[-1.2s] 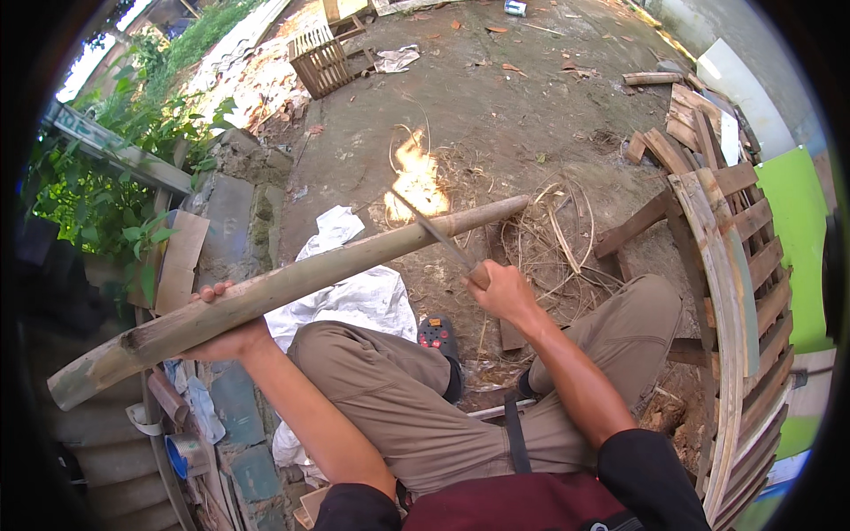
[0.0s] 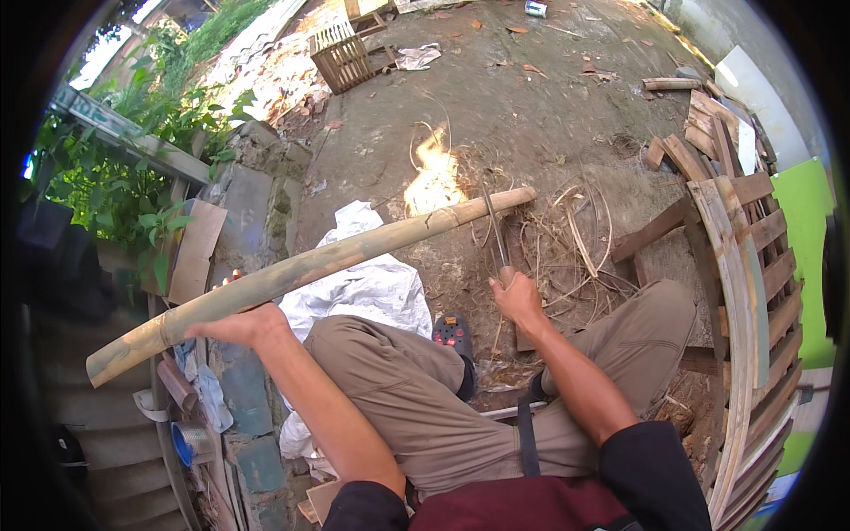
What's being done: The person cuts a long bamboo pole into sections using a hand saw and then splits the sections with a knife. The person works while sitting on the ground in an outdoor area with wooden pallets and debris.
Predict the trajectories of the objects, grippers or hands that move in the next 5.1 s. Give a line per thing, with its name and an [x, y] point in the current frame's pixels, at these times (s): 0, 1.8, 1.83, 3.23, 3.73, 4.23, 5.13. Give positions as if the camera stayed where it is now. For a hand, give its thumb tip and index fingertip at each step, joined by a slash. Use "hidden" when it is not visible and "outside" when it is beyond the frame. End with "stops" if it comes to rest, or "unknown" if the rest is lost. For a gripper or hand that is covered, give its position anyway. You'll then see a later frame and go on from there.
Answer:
machete with wooden handle: [499, 239] [420, 268] [425, 268] [498, 241] [437, 255] [481, 240] [484, 240]
left hand: [185, 339]/[208, 291] [232, 289]/[236, 290] [232, 289]/[236, 291] [214, 285]/[224, 285] [208, 289]/[225, 294] [206, 290]/[227, 295] [206, 288]/[228, 286]
right hand: [496, 286]/[505, 283] [478, 292]/[486, 288] [480, 292]/[488, 290] [493, 285]/[499, 281] [492, 288]/[499, 283] [492, 283]/[498, 280] [498, 279]/[505, 281]

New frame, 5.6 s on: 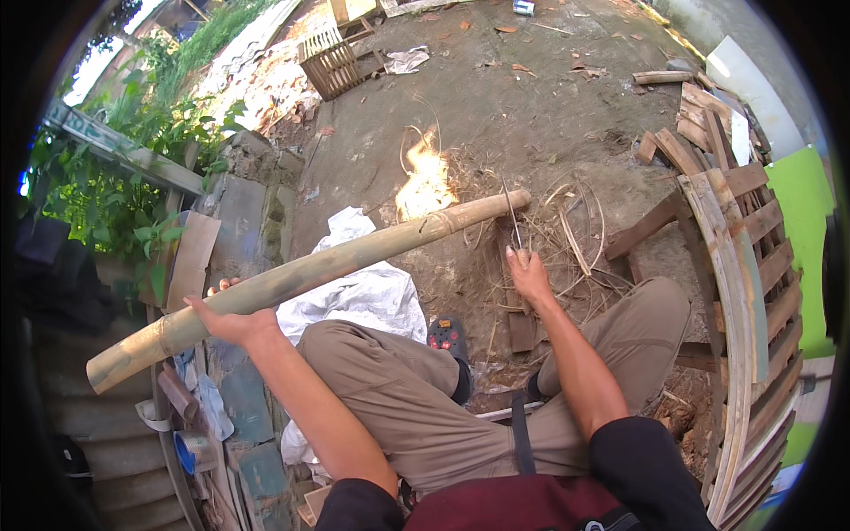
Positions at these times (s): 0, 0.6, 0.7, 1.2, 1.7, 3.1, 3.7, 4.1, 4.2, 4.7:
long split bamboo pole: [312, 271] [292, 230] [295, 237] [299, 232] [293, 235] [326, 222] [330, 220] stops
machete with wooden handle: [514, 226] [468, 254] [458, 249] [483, 242] [470, 232] [481, 228] [500, 223] [478, 224] [460, 222] [494, 223]
left hand: [183, 301]/[209, 295] [192, 266]/[234, 220] [192, 275]/[233, 230] [193, 275]/[236, 225] [196, 280]/[235, 222] [194, 285]/[254, 199] [195, 297]/[257, 195] [193, 298]/[249, 197] [193, 296]/[248, 196] [192, 297]/[254, 204]
right hand: [500, 254]/[511, 260] [470, 269]/[459, 290] [467, 269]/[459, 291] [476, 257]/[470, 281] [475, 249]/[469, 273] [479, 244]/[475, 271] [487, 237]/[481, 258] [472, 243]/[468, 267] [465, 247]/[463, 272] [484, 237]/[478, 262]

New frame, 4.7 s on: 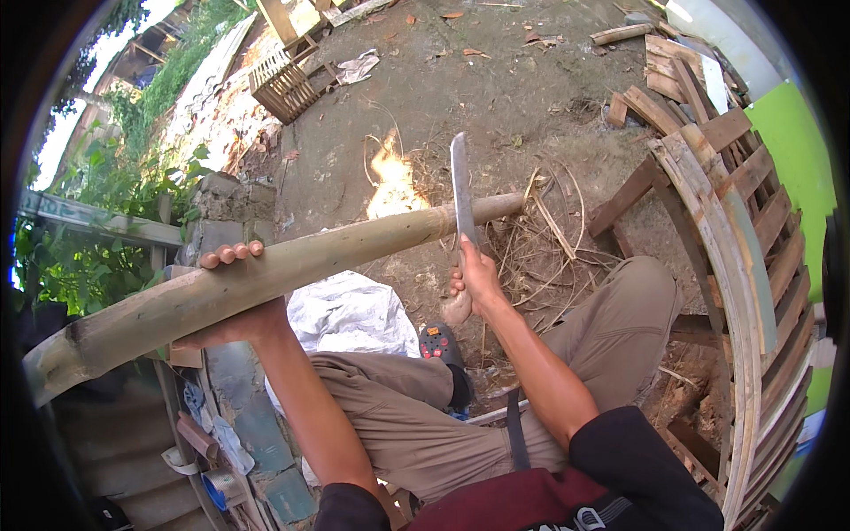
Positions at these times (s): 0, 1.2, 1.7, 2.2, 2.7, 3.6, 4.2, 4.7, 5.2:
long split bamboo pole: [290, 264] [290, 276] [286, 271] [282, 273] [279, 284] [264, 273] [263, 278] [275, 275] [277, 274]
machete with wooden handle: [465, 223] [473, 217] [446, 211] [433, 213] [447, 226] [451, 229] [455, 231] [430, 249] [448, 243]
left hand: [176, 358]/[207, 264] [185, 355]/[220, 293] [179, 361]/[222, 275] [183, 368]/[226, 268] [187, 371]/[231, 285] [182, 358]/[216, 260] [182, 337]/[213, 274] [181, 329]/[200, 304] [185, 314]/[212, 306]
right hand: [456, 240]/[454, 266] [475, 230]/[471, 255] [450, 252]/[466, 251] [461, 254]/[475, 246] [473, 259]/[485, 249] [472, 268]/[482, 258] [472, 272]/[480, 263] [464, 277]/[471, 264] [466, 280]/[473, 266]

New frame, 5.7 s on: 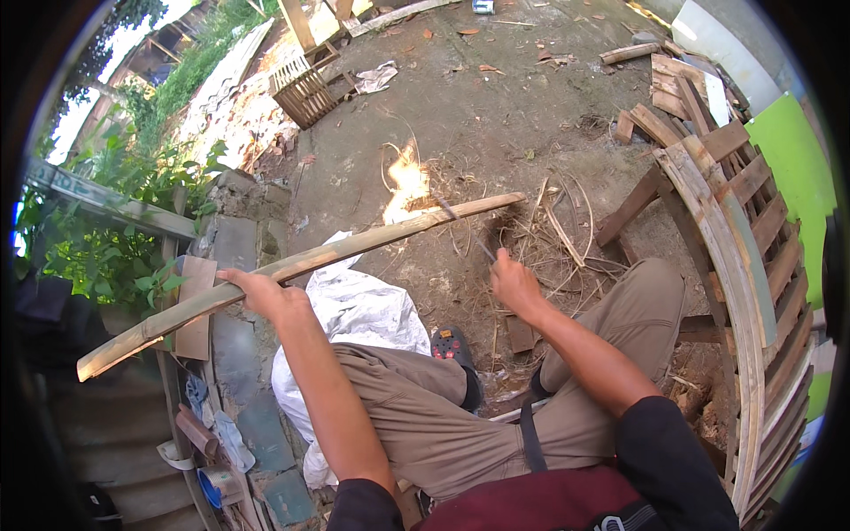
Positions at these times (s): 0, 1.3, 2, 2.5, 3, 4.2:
long split bamboo pole: [300, 263] [389, 137] [546, 47] [356, 31] [361, 86] [267, 144]
machete with wooden handle: [473, 236] [485, 122] [579, 49] [534, 99] [527, 244] [549, 270]
left hand: [216, 268]/[237, 285] [300, 234]/[318, 191] [495, 58]/[441, 35] outside unknown
right hand: [496, 271]/[504, 264] [493, 32]/[496, 46] [524, 86]/[549, 70] [509, 165]/[529, 166] [524, 277]/[538, 273] [543, 297]/[553, 288]

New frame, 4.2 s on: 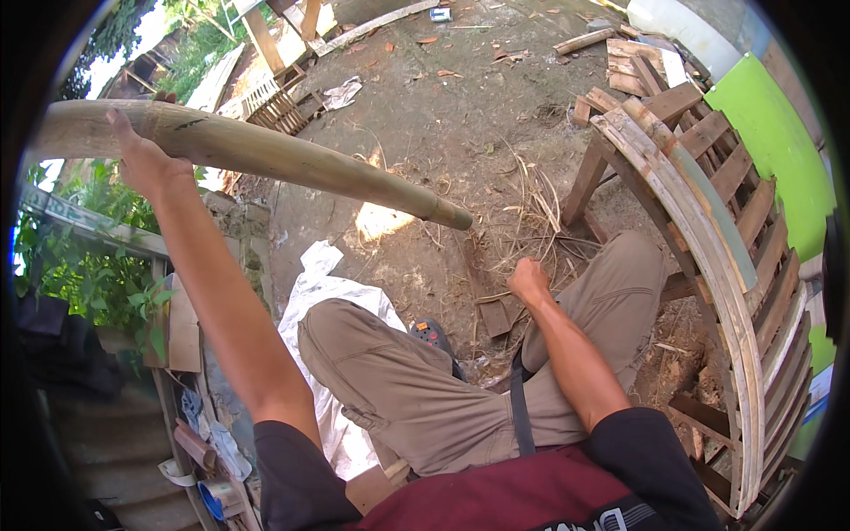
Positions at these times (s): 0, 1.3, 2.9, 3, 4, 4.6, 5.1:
long split bamboo pole: [246, 147] [279, 145] [278, 200] [278, 200] [276, 199] [279, 195] [279, 192]
machete with wooden handle: [521, 252] [439, 231] [471, 261] [467, 255] [440, 252] [453, 255] [451, 249]
left hand: [120, 109]/[137, 112] [211, 114]/[237, 107] [194, 193]/[230, 170] [194, 193]/[230, 172] [189, 193]/[231, 169] [189, 196]/[232, 163] [197, 184]/[233, 158]
right hand: [516, 279]/[526, 269] [447, 270]/[461, 268] [462, 269]/[467, 293] [463, 265]/[466, 290] [442, 261]/[444, 280] [452, 263]/[453, 281] [443, 256]/[444, 273]

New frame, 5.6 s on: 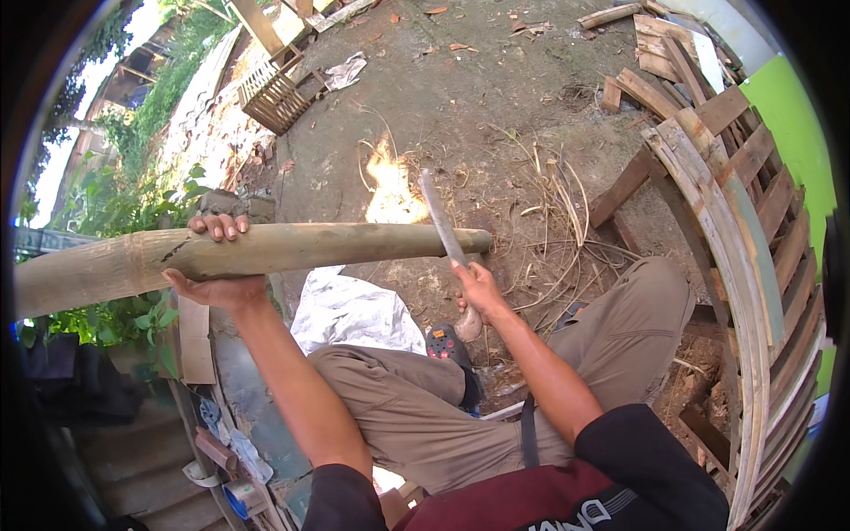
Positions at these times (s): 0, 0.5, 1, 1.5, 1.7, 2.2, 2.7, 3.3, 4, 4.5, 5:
long split bamboo pole: [255, 248] [261, 244] [277, 251] [276, 251] [274, 257] [271, 256] [269, 258] [255, 247] [263, 240] [259, 244] [260, 247]
machete with wooden handle: [453, 250] [459, 255] [476, 257] [479, 252] [472, 253] [455, 245] [457, 249] [434, 249] [486, 266] [463, 264] [460, 268]
left hand: [162, 278]/[198, 226] [162, 285]/[199, 225] [163, 302]/[195, 236] [161, 307]/[196, 242] [163, 308]/[197, 243] [163, 311]/[196, 246] [167, 321]/[199, 257] [163, 293]/[198, 227] [165, 230]/[185, 225] [171, 232]/[194, 227] [174, 232]/[192, 228]
right hand: [456, 261]/[457, 276] [466, 265]/[461, 276] [470, 264]/[467, 275] [467, 263]/[464, 273] [466, 264]/[463, 272] [463, 261]/[460, 269] [468, 265]/[462, 273] [455, 267]/[452, 277] [484, 269]/[477, 283] [468, 271]/[466, 288] [462, 268]/[462, 285]

